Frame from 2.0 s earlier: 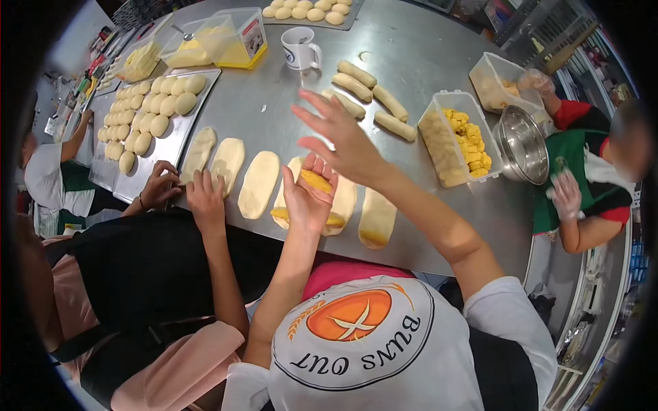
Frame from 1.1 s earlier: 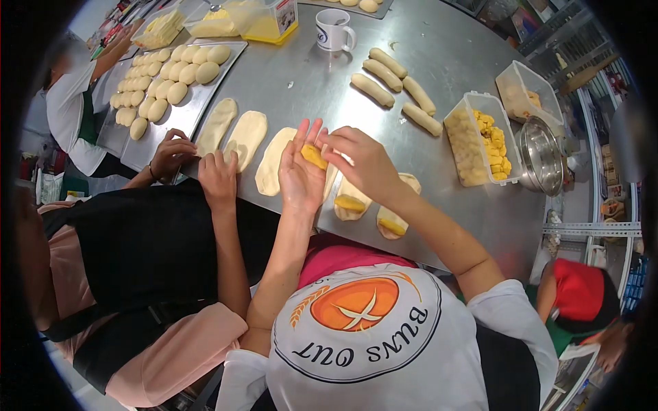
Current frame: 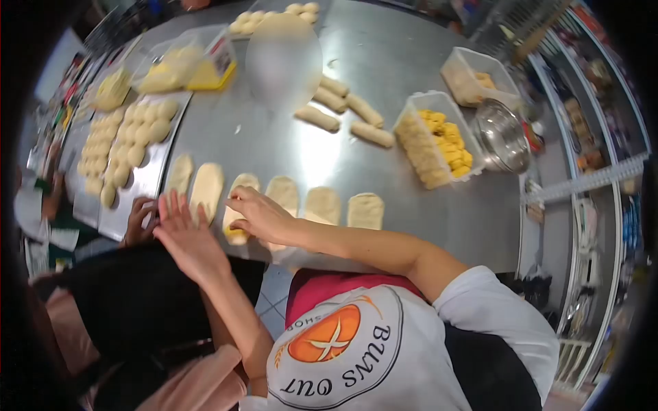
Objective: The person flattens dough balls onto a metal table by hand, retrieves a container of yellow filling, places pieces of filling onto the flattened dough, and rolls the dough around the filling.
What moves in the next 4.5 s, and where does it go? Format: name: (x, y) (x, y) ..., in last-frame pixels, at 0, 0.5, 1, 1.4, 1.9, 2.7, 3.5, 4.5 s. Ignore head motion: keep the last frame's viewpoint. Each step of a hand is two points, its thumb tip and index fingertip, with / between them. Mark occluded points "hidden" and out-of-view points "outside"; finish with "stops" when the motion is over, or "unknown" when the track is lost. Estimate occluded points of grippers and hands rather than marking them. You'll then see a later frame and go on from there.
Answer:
yellow filling piece: hidden hidden hidden hidden hidden (423, 147) (376, 165) (205, 214)
yellow filling piece: hidden hidden hidden hidden hidden hidden (427, 124) (442, 118)
left hand: (153, 229)/(165, 196) (237, 167)/(265, 145) (309, 156)/(332, 144) (304, 173)/(328, 160) (311, 166)/(334, 156) (421, 150)/(408, 134) (356, 144)/(374, 174) (188, 203)/(183, 200)
right hand: (235, 227)/(229, 208) (452, 129)/(452, 118) (433, 136)/(425, 124) (431, 132)/(427, 124) (430, 139)/(426, 126) (432, 149)/(419, 139) (448, 129)/(447, 120) (455, 125)/(451, 116)

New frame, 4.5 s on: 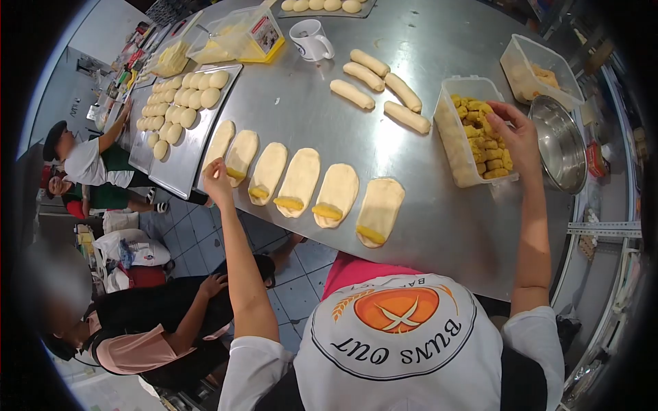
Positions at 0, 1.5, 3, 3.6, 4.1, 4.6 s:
yellow filling piece: (486, 109) hidden (211, 164) stops
yellow filling lump: hidden hidden hidden hidden (458, 99) (478, 77)
left hand: (222, 163)/(219, 160) (346, 141)/(370, 124) (202, 157)/(199, 151) (233, 166)/(225, 155) (230, 177)/(224, 168) (218, 188)/(214, 180)
right hand: (489, 115)/(487, 105) (322, 163)/(318, 101) (510, 111)/(506, 104) (459, 123)/(451, 101) (458, 111)/(455, 94) (478, 81)/(472, 71)

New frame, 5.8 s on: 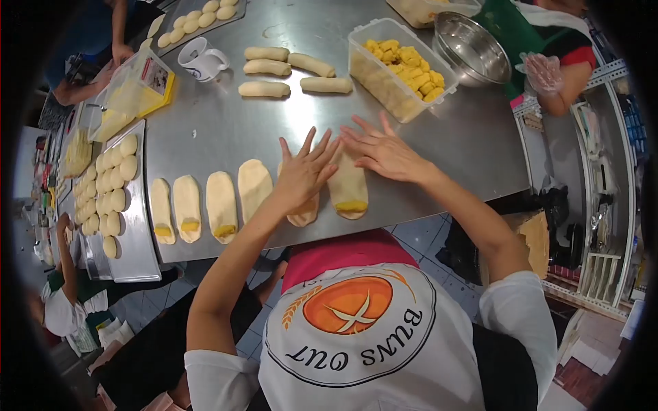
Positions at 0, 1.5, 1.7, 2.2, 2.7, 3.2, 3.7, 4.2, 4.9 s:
wide flattened dough piece: (349, 185) (344, 173) (345, 171) (344, 171) (345, 173) (343, 165) (342, 161) (346, 164) (344, 157)
left hand: (335, 170)/(336, 143) (349, 210)/(345, 198) (345, 204)/(341, 195) (341, 193)/(338, 180) (335, 173)/(333, 145) (342, 197)/(337, 184) (348, 195)/(347, 180) (332, 169)/(329, 148) (331, 174)/(334, 152)
right hand: (355, 167)/(345, 135) (357, 207)/(358, 193) (360, 198)/(360, 194) (359, 186)/(362, 181) (354, 178)/(347, 156) (360, 192)/(354, 179) (357, 178)/(348, 160) (363, 167)/(353, 143) (357, 169)/(350, 153)

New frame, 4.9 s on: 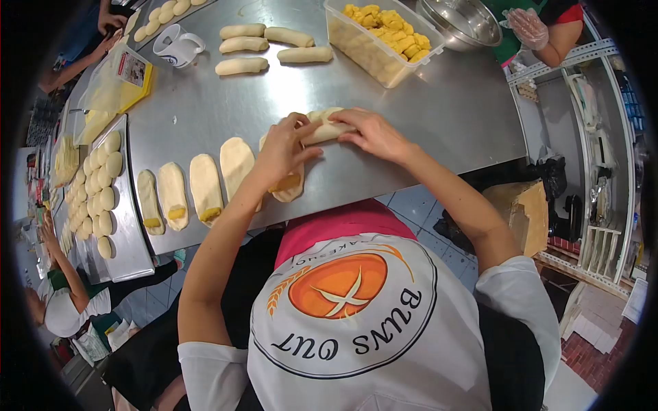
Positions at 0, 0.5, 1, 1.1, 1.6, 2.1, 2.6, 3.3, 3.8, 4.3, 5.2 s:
wide flattened dough piece: (327, 126) (315, 126) (317, 121) (320, 120) (323, 113) (330, 106) (332, 105) (334, 103) (318, 106) (300, 0) (286, 15)
flattened dough piece: (287, 185) (287, 185) (287, 185) (287, 185) (287, 185) (287, 185) (287, 185) (287, 185) (287, 185) (287, 185) (287, 167)
left hand: (314, 145)/(315, 122) (316, 137)/(311, 110) (313, 132)/(307, 107) (322, 130)/(316, 106) (313, 119)/(313, 99) (323, 122)/(322, 98) (322, 120)/(324, 98) (322, 121)/(326, 92) (309, 117)/(307, 104) (295, 10)/outside (279, 147)/(264, 125)
right hand: (341, 138)/(332, 121) (333, 135)/(319, 117) (337, 121)/(324, 103) (338, 117)/(325, 99) (338, 100)/(326, 92) unknown

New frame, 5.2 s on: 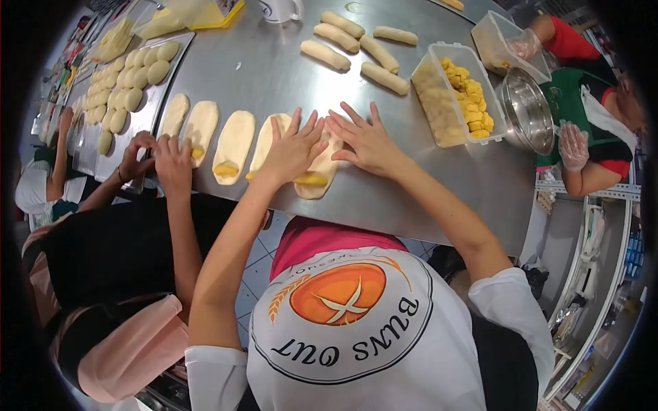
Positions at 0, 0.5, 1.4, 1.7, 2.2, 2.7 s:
flattened dough piece: (319, 167) (318, 157) (321, 154) (321, 151) (319, 152) (318, 146)
left hand: (324, 146)/(321, 119) (291, 164)/(290, 158) (317, 156)/(312, 138) (312, 148)/(314, 122) (295, 148)/(292, 135) (310, 172)/(305, 154)
right hand: (333, 159)/(328, 121) (321, 199)/(317, 192) (332, 167)/(330, 158) (321, 204)/(318, 162) (338, 172)/(332, 146) (334, 169)/(324, 149)

